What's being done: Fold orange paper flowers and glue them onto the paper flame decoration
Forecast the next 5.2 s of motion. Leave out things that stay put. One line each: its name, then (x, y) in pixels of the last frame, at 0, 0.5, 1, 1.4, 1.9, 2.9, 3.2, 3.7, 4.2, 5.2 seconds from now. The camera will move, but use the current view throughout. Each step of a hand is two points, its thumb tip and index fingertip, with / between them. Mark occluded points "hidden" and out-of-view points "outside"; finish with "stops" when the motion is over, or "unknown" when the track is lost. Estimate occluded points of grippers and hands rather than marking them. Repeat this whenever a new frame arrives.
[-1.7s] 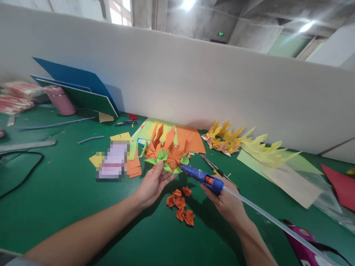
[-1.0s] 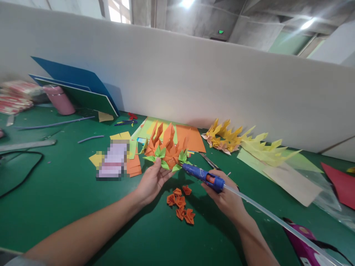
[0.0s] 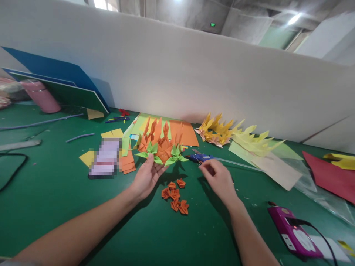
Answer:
folded orange paper flower: (181, 183) (181, 184) (178, 164) (171, 161) (169, 161) (165, 160) stops
left hand: (154, 152)/(162, 154) (154, 153)/(163, 155) (166, 165)/(166, 165) (167, 166)/(163, 168) (167, 167)/(163, 170) (168, 167)/(165, 164) (168, 168)/(165, 166) (167, 167)/(165, 168) (169, 167)/(167, 165) (165, 163)/(164, 162)
right hand: (200, 165)/(201, 169) (184, 180)/(184, 186) (185, 163)/(183, 168) (179, 161)/(178, 166) (176, 161)/(175, 167) (172, 162)/(167, 164) (173, 165)/(166, 165) (172, 167)/(166, 165) (172, 167)/(166, 167) (169, 163)/(169, 162)

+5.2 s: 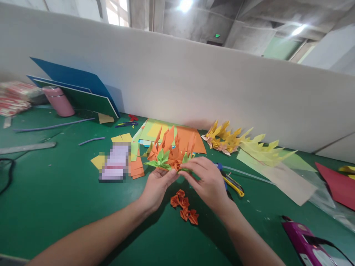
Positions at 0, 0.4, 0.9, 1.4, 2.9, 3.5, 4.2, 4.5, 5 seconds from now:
orange paper flame crown with green leaves: (170, 152) (170, 152) (171, 153) (171, 152) (164, 149) (160, 145) (167, 149) (167, 149) (164, 152)
blue hot glue gun: (219, 168) (219, 168) (219, 168) (219, 168) (219, 168) (214, 168) (229, 156) (227, 156) (208, 168)
folded orange paper flower: (176, 166) (174, 164) (175, 164) (174, 163) (165, 157) (153, 152) (150, 149) (149, 150) (148, 154)
left hand: (177, 169)/(175, 168) (178, 170)/(176, 168) (179, 170)/(175, 174) (179, 170)/(176, 171) (178, 171)/(168, 152) (168, 161)/(162, 160) (171, 163)/(164, 164) (170, 162)/(165, 162) (170, 165)/(165, 167)
right hand: (181, 170)/(181, 169) (181, 170)/(176, 168) (182, 170)/(176, 169) (182, 170)/(175, 169) (217, 167)/(215, 169) (219, 179)/(227, 180) (223, 170)/(227, 168) (216, 171)/(221, 171) (201, 182)/(200, 184)

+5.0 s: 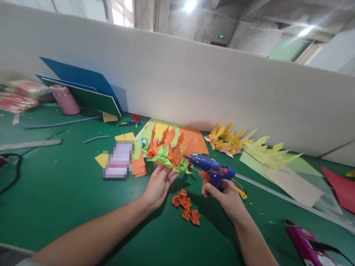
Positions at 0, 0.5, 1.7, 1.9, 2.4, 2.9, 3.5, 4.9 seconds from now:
orange paper flame crown with green leaves: (167, 151) (169, 152) (170, 157) (170, 158) (169, 158) (172, 158) (173, 157) (168, 156)
blue hot glue gun: (212, 168) (205, 184) (205, 194) (202, 196) (232, 184) (220, 171) (242, 164) (212, 178)
folded orange paper flower: (151, 153) (154, 157) (153, 161) (153, 162) (152, 161) (153, 160) (154, 159) (151, 159)
left hand: (173, 164)/(168, 166) (179, 167)/(173, 171) (179, 174)/(171, 178) (180, 175)/(172, 179) (177, 175)/(171, 179) (177, 174)/(172, 176) (177, 174)/(172, 174) (175, 172)/(169, 176)
right hand: (204, 182)/(203, 184) (201, 191)/(200, 185) (204, 199)/(206, 201) (203, 202)/(205, 202) (223, 193)/(223, 198) (223, 181)/(218, 182) (238, 173)/(235, 175) (175, 204)/(174, 202)

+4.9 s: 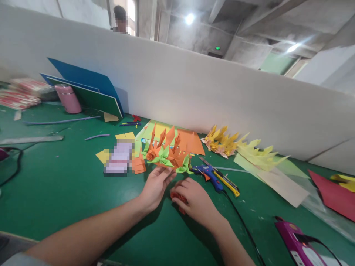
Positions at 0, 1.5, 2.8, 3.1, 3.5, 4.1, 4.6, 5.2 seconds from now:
orange paper flame crown with green leaves: (168, 152) (169, 152) (164, 152) (164, 152) (165, 152) (166, 153) (168, 152) (181, 155)
folded orange paper flower: (151, 154) (156, 155) (153, 156) (153, 156) (153, 156) (154, 156) (153, 155) (161, 151)
folded orange paper flower: (174, 195) (182, 165) (176, 159) (175, 159) (175, 159) (176, 160) (177, 162) (180, 164)
left hand: (174, 167)/(168, 170) (180, 174)/(177, 168) (177, 169)/(175, 165) (177, 168)/(175, 165) (179, 170)/(175, 165) (178, 170)/(176, 164) (176, 168)/(174, 161) (179, 169)/(177, 164)
right hand: (173, 198)/(171, 197) (182, 168)/(178, 169) (176, 167)/(177, 173) (174, 167)/(180, 172) (174, 170)/(179, 172) (175, 169)/(178, 171) (196, 164)/(190, 164) (186, 186)/(207, 157)

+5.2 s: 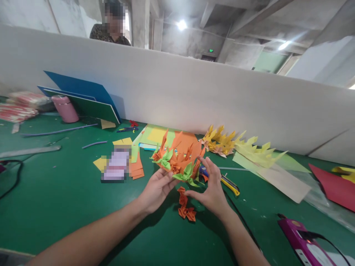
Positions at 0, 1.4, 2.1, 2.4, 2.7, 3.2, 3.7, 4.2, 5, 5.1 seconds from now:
orange paper flame crown with green leaves: (177, 158) (183, 155) (180, 153) (177, 154) (171, 151) (168, 153) stops
blue hot glue gun: (205, 172) (205, 172) (205, 172) (205, 172) (205, 172) (205, 172) (205, 173) (217, 162) (208, 174) (207, 178)
folded orange paper flower: (176, 168) (175, 158) (173, 156) (165, 155) (154, 153) (152, 155) (150, 155) (151, 155) hidden hidden
left hand: (176, 172)/(174, 168) (115, 153)/(124, 148) (169, 179)/(172, 172) (178, 170)/(176, 167) (166, 163)/(163, 164) (169, 172)/(167, 162) (169, 169)/(168, 161) (171, 170)/(170, 162) (173, 172)/(172, 166) (173, 171)/(172, 166)
right hand: (184, 189)/(203, 159) (185, 169)/(192, 151) (184, 166)/(189, 148) (177, 171)/(180, 153) (194, 186)/(189, 184) (201, 182)/(195, 183) (212, 180)/(211, 180) (216, 173)/(211, 170) (202, 186)/(206, 195) (201, 188)/(205, 193)

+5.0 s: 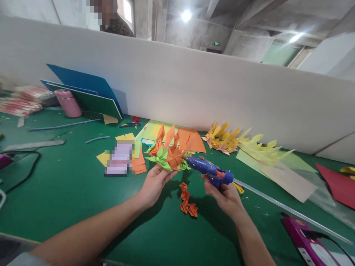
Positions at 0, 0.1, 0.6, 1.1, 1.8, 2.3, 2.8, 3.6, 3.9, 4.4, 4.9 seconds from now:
blue hot glue gun: (211, 171) (210, 175) (203, 177) (204, 177) (202, 183) (206, 182) (207, 176) (222, 157) (209, 165) (204, 168) (204, 168)
left hand: (175, 167)/(174, 161) (175, 167)/(174, 162) (177, 169)/(176, 164) (177, 168)/(176, 165) (177, 168)/(176, 163) (179, 171)/(178, 166) (178, 170)/(176, 165) (170, 163)/(165, 164) (169, 162)/(164, 162) (170, 165)/(166, 165) (173, 166)/(169, 166)
right hand: (204, 183)/(208, 191) (203, 184)/(207, 190) (200, 184)/(199, 181) (201, 182)/(204, 186) (203, 186)/(200, 185) (203, 186)/(203, 181) (205, 181)/(206, 178) (217, 167)/(227, 165) (210, 173)/(217, 173) (190, 182)/(188, 182) (184, 185)/(181, 185)

